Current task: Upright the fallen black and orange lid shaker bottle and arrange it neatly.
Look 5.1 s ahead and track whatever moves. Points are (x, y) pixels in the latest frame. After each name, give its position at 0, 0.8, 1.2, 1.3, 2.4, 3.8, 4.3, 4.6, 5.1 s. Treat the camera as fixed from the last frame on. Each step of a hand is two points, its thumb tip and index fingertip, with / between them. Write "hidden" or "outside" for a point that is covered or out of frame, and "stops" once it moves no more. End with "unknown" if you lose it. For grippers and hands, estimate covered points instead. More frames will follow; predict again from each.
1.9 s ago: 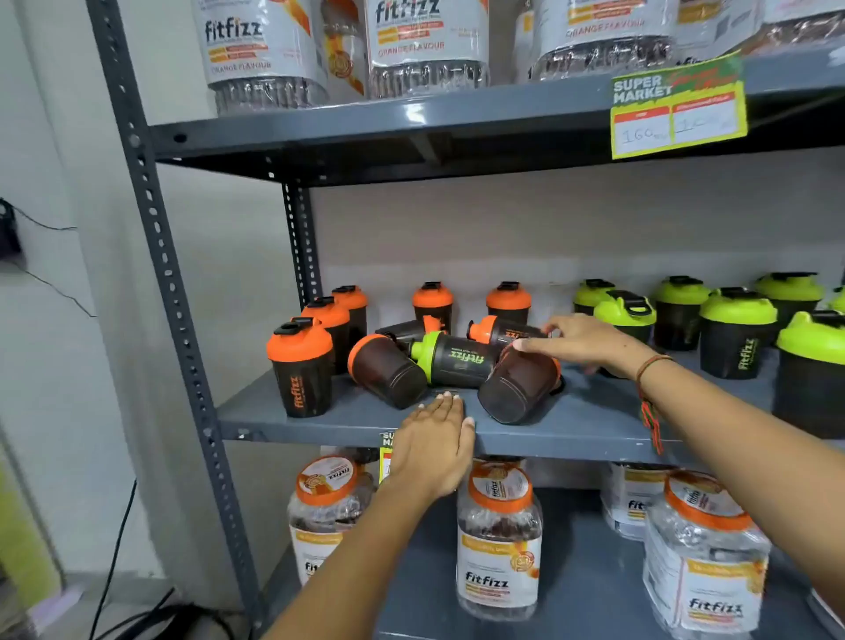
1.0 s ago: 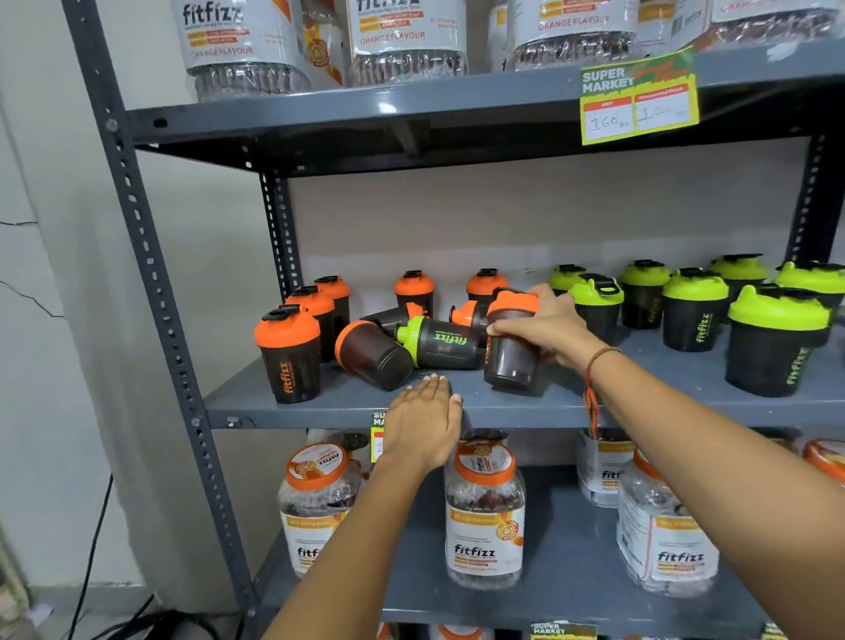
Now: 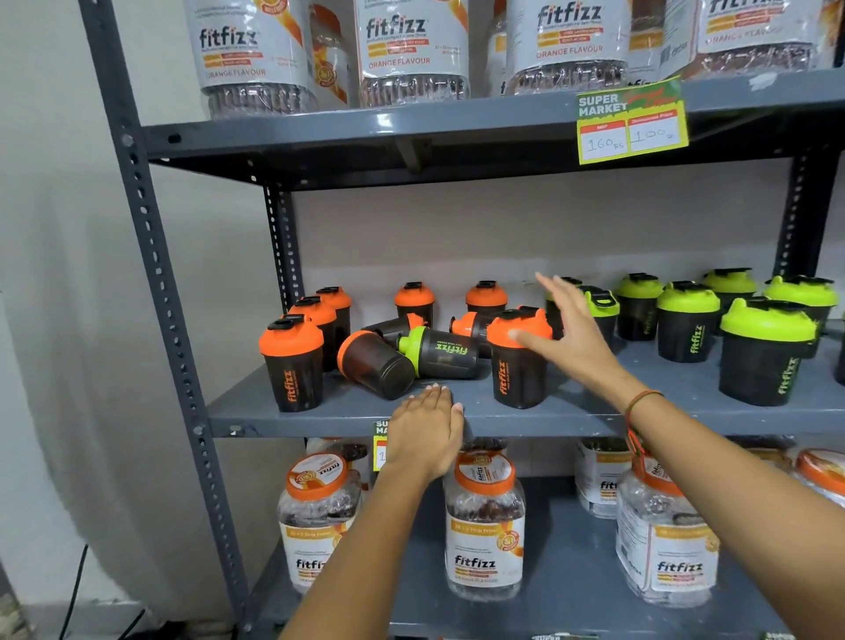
black shaker bottle with green lid: (441, 354) (439, 354) (445, 356) (447, 354) (622, 308) (610, 345) stops
black shaker bottle with orange lid: (474, 330) (474, 330) (474, 330) (474, 330) (474, 330) (474, 330) (474, 330) (475, 317) (478, 295)
left hand: (457, 402)/(444, 385) (455, 405)/(445, 384) (448, 413)/(438, 388) (448, 413)/(438, 389) (449, 407)/(440, 387) (459, 401)/(442, 379) (460, 413)/(445, 404) (461, 414)/(447, 406) (462, 404)/(446, 388)
right hand: (510, 334)/(535, 276) (428, 373)/(415, 318) (430, 377)/(419, 326) (429, 374)/(420, 323) (607, 307)/(629, 260) (486, 287)/(486, 269) (464, 340)/(448, 312) unknown

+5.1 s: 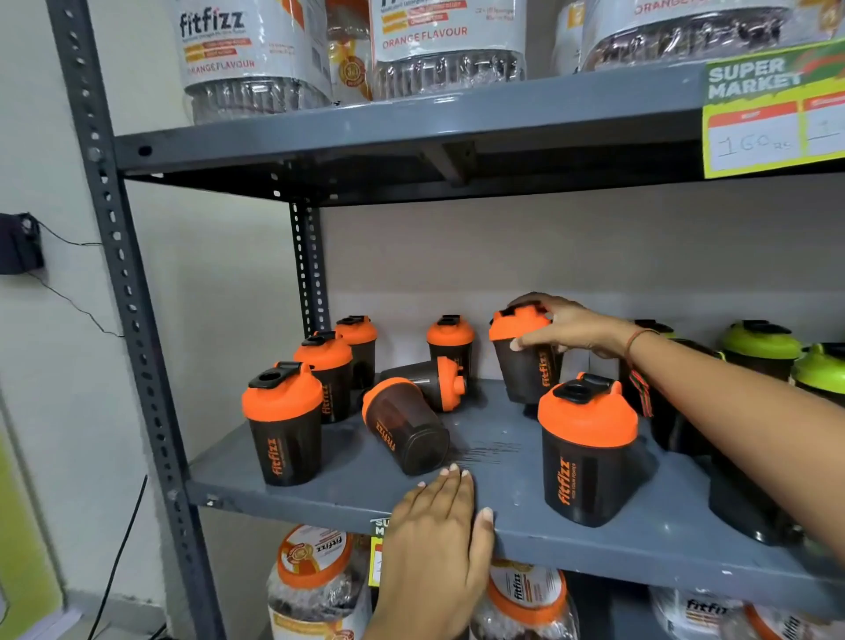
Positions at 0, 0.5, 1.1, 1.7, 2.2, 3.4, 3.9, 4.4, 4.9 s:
black shaker bottle with orange lid: (526, 352) (546, 378) stops
black shaker bottle with orange lid: (426, 383) (426, 383) (426, 383) (413, 382) (406, 384) (349, 389) stops
black shaker bottle with orange lid: (405, 425) (405, 425) (405, 425) (405, 425) (405, 425) (405, 425) (405, 428) (427, 427) (426, 433)
left hand: (492, 514)/(474, 476) (489, 513)/(472, 473) (491, 511)/(472, 471) (393, 508)/(389, 493) (368, 489)/(374, 448) stops
right hand: (512, 346)/(508, 312) (538, 385)/(548, 339) (469, 355)/(452, 307) (443, 399)/(438, 352) (437, 403)/(434, 357) (363, 349)/(386, 313) (365, 430)/(405, 414) (415, 451)/(419, 396) (408, 444)/(428, 386)

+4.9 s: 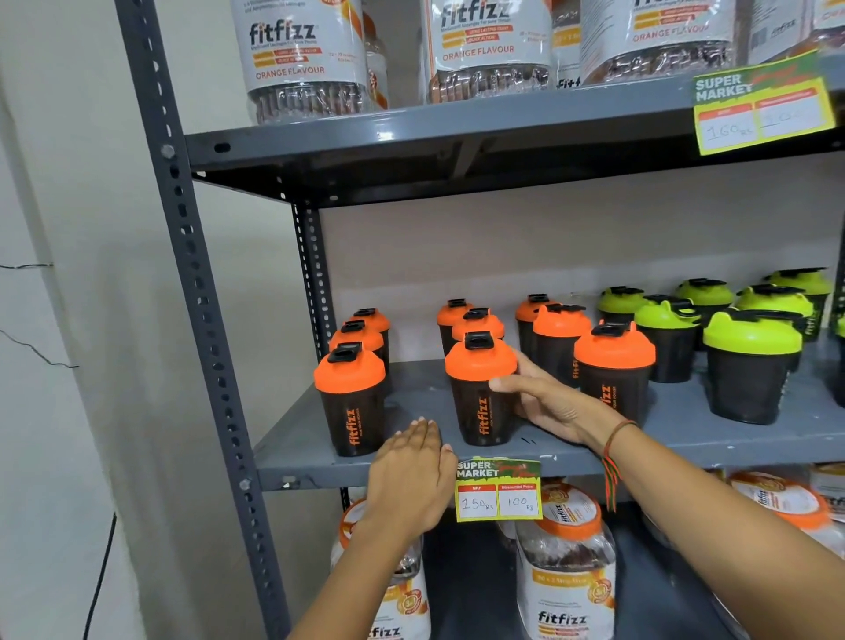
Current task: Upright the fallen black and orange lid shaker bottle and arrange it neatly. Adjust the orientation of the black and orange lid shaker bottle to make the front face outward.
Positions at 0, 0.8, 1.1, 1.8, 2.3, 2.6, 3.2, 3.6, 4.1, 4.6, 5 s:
left hand: (445, 441)/(432, 415) (462, 274)/(463, 247) (464, 332)/(478, 298) (479, 339)/(473, 304) (494, 337)/(468, 309) (493, 337)/(467, 312) (491, 338)/(466, 314) (493, 319)/(460, 299) (514, 317)/(469, 292) (523, 405)/(471, 390) (534, 401)/(477, 396)
right hand: (484, 390)/(476, 349) (563, 263)/(538, 246) (581, 319)/(543, 290) (565, 331)/(534, 311) (558, 330)/(531, 310) (563, 329)/(535, 309) (560, 329)/(535, 305) (552, 300)/(542, 277) (589, 295)/(585, 269) (592, 417)/(628, 371) (604, 427)/(602, 374)

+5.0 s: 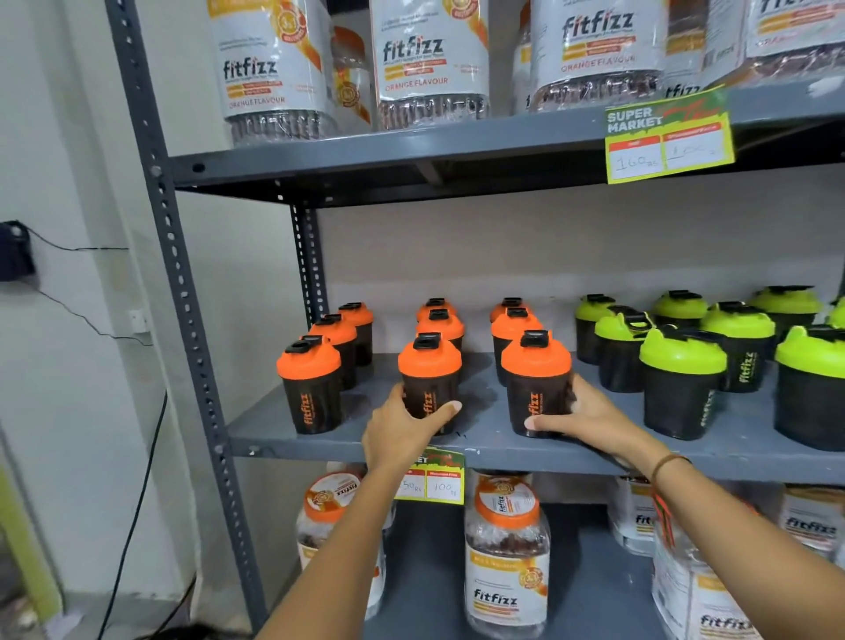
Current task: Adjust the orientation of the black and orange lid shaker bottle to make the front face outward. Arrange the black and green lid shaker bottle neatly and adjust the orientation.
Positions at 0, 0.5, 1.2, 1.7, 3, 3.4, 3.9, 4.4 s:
black shaker bottle with green lid: (812, 387) (812, 387) (812, 387) (812, 387) (837, 385) outside outside (820, 384)
left hand: (459, 400)/(419, 391) (458, 399)/(423, 390) (438, 377)/(380, 355) (678, 395)/(644, 344) (712, 427)/(655, 394) (705, 423)/(667, 393) outside/(800, 393) outside/(743, 382)
right hand: (526, 429)/(536, 380) (529, 431)/(532, 385) (537, 392)/(565, 346) (749, 328)/(768, 303) (789, 421)/(839, 398) (787, 417)/(831, 389) outside outside

